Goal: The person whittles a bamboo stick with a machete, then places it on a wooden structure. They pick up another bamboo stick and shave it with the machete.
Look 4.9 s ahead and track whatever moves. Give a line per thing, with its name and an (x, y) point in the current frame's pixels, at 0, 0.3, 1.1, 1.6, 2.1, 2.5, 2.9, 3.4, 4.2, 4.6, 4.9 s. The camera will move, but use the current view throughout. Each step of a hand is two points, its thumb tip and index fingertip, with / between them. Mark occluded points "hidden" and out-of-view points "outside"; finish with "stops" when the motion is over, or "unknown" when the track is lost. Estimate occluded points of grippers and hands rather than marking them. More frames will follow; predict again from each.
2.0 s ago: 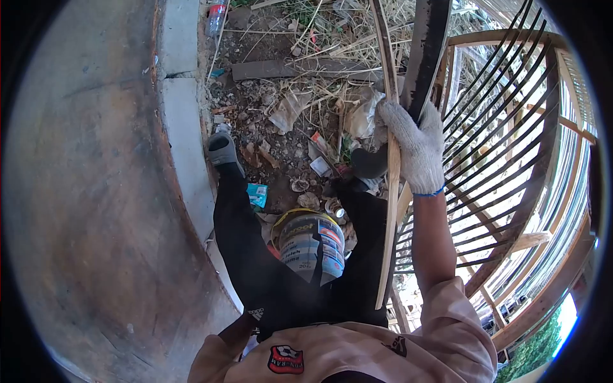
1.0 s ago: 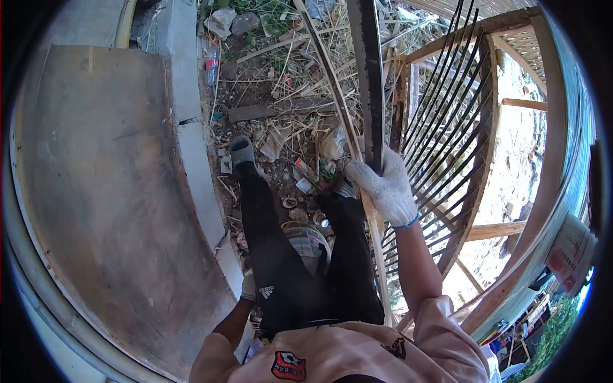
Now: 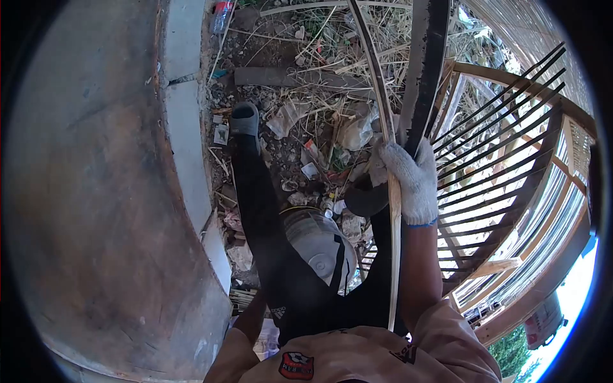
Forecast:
machete: (421, 91) (411, 55) (372, 56) (392, 59) (400, 54) (424, 52) (393, 75) (472, 279) outside outside hidden
thin bamboo stick: (390, 148) (380, 104) (349, 84) (370, 52) (379, 53) (400, 90) (372, 147) (385, 293) hidden outside outside
large plastic paint bucket: (319, 249) (315, 245) (306, 224) (316, 206) (315, 216) (305, 217) (305, 217) hidden hidden hidden hidden
left hand: (295, 251)/(283, 238) (288, 229)/(275, 220) (218, 118)/(218, 119) (265, 121)/(261, 120) (287, 167)/(282, 165) (256, 213)/(255, 209) (173, 201)/(171, 188) (295, 277)/(312, 215) (299, 175)/(303, 149) (219, 352)/(215, 305) (324, 346)/(331, 327)
right hand: (381, 142)/(376, 124) (373, 80)/(370, 71) (343, 103)/(345, 104) (367, 103)/(366, 101) (374, 92)/(373, 91) (394, 88)/(391, 90) (373, 139)/(368, 131) (367, 310)/(369, 283) outside (329, 373)/(338, 377) outside

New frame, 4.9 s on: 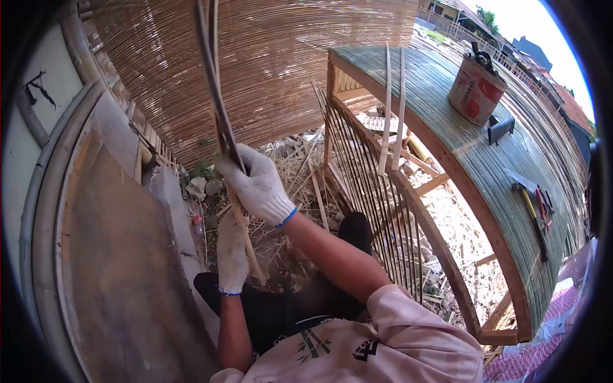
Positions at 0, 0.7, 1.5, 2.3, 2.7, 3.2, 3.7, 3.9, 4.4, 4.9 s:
machete: (218, 105) (228, 221) (211, 244) (198, 234) (234, 147) (238, 167) (213, 189) (203, 232) (206, 277) (203, 249)
thin bamboo stick: (225, 158) (244, 216) (235, 223) (225, 209) (252, 212) (241, 199) (231, 224) (218, 230) (218, 233) (223, 223)
left hand: (240, 229)/(234, 214) (249, 279)/(258, 275) (246, 294)/(254, 292) (242, 307)/(248, 302) (254, 327)/(258, 323) (256, 314)/(266, 314) (238, 272)/(243, 262) (229, 265)/(232, 256) (227, 273)/(236, 273) (232, 272)/(237, 261)
right hand: (219, 163)/(219, 163) (257, 241)/(258, 218) (249, 247)/(235, 230) (240, 235)/(225, 216) (267, 168)/(261, 151) (245, 198)/(252, 206) (233, 233)/(242, 229) (239, 243)/(246, 228) (249, 278)/(229, 255) (245, 255)/(228, 231)

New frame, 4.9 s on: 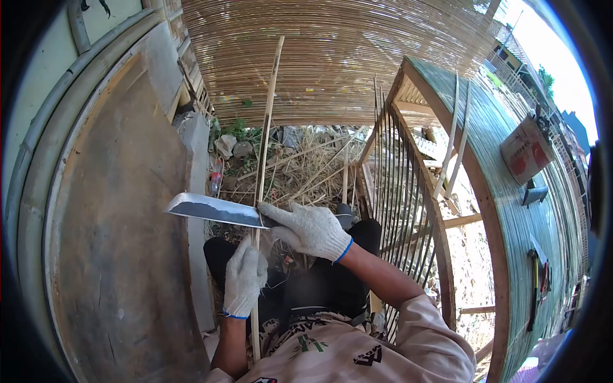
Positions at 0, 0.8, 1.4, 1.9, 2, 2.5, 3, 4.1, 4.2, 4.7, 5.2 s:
machete: (230, 213) (275, 121) (237, 183) (248, 142) (264, 115) (263, 123) (241, 198) (249, 189) (259, 172) (282, 126) (288, 111)
thin bamboo stick: (260, 191) (261, 194) (264, 201) (267, 205) (273, 208) (236, 182) (251, 188) (279, 201) (283, 201) (288, 197) (285, 208)
left hand: (253, 247)/(261, 236) (256, 254)/(261, 239) (261, 252)/(260, 232) (266, 261)/(266, 244) (266, 269)/(267, 254) (233, 184)/(237, 174) (242, 236)/(247, 224) (265, 274)/(260, 250) (265, 279)/(261, 254) (260, 302)/(258, 280) (251, 324)/(249, 304)
right hand: (274, 233)/(264, 202) (308, 159)/(306, 132) (285, 203)/(274, 174) (292, 160)/(285, 137) (302, 139)/(299, 120) (288, 163)/(300, 160) (272, 225)/(271, 193) (294, 215)/(286, 184) (297, 206)/(291, 175) (312, 159)/(311, 134) (316, 136)/(316, 115)

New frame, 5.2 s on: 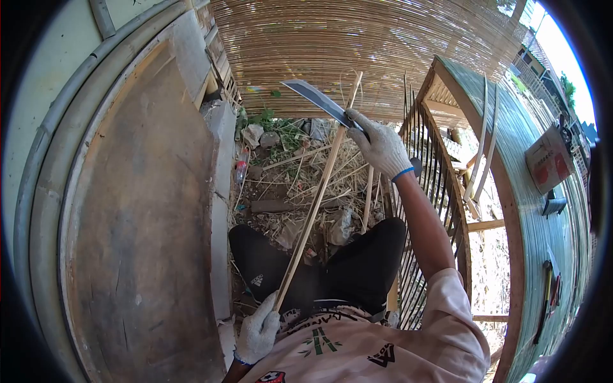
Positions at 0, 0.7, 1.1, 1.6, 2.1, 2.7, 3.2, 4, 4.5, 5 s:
machete: (326, 103) (325, 155) (282, 214) (296, 159) (314, 116) (311, 95) (303, 103) (288, 118) (343, 65) (293, 125)
thin bamboo stick: (317, 201) (316, 179) (318, 175) (319, 182) (321, 185) (299, 207) (298, 203) (283, 213) (275, 224) (297, 188)
left hand: (274, 316)/(274, 296) (296, 274)/(298, 256) (305, 261)/(303, 242) (296, 280)/(295, 259) (284, 305)/(282, 285) (264, 331)/(259, 315) (265, 330)/(266, 317) (253, 338)/(252, 320) (246, 343)/(246, 328) (273, 306)/(273, 288)
right hand: (353, 131)/(354, 109) (341, 199)/(347, 180) (324, 242)/(316, 204) (334, 193)/(328, 159) (347, 146)/(346, 118) (333, 117)/(338, 112) (329, 119)/(333, 115) (314, 121)/(321, 116) (348, 81)/(354, 91) (291, 175)/(295, 176)

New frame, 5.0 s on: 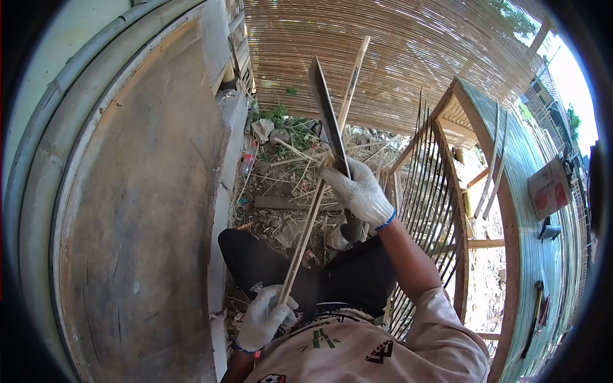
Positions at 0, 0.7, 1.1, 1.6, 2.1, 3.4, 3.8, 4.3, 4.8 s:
machete: (331, 124) (271, 238) (273, 251) (276, 225) (300, 184) (284, 229) (297, 180) (289, 225) (294, 207)
thin bamboo stick: (321, 187) (309, 189) (308, 190) (313, 195) (325, 205) (318, 201) (319, 207) stops
left hand: (286, 304)/(286, 286) (297, 256)/(307, 257) (300, 262)/(308, 263) (301, 270)/(298, 247) (300, 286)/(300, 261) (296, 272)/(294, 250) (291, 283)/(289, 261) stops
right hand: (324, 173)/(325, 175) (318, 258)/(301, 223) (317, 263)/(300, 236) (320, 244)/(307, 213) (341, 214)/(330, 182) (322, 249)/(312, 221) (336, 207)/(331, 178) (325, 245)/(323, 204) (328, 231)/(323, 201)

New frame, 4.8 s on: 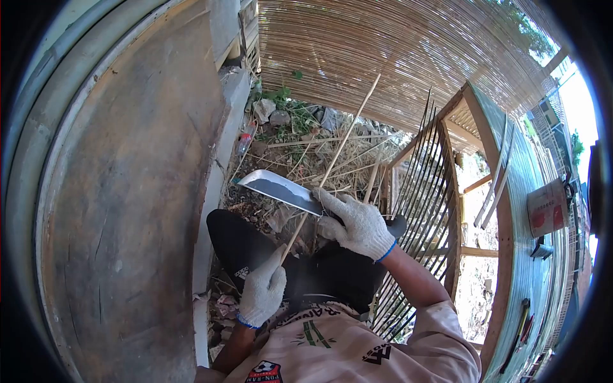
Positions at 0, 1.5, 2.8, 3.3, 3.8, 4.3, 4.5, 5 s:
machete: (289, 192) (295, 185) (373, 123) (275, 230) (331, 150) (324, 160) (348, 131) (400, 111)
thin bamboo stick: (314, 199) (322, 200) (327, 203) (322, 191) (332, 202) (330, 199) (330, 204) (333, 217)
left hand: (279, 269)/(281, 247) (286, 260)/(287, 235) (266, 280)/(272, 261) (292, 259)/(296, 238) (283, 282)/(288, 260) (275, 285)/(281, 266) (274, 290)/(279, 271) (260, 307)/(266, 293)
right hand: (323, 222)/(320, 190) (328, 218)/(327, 186) (385, 163)/(391, 139) (315, 252)/(306, 222) (357, 191)/(360, 161) (356, 192)/(357, 162) (368, 174)/(371, 147) (405, 144)/(405, 137)

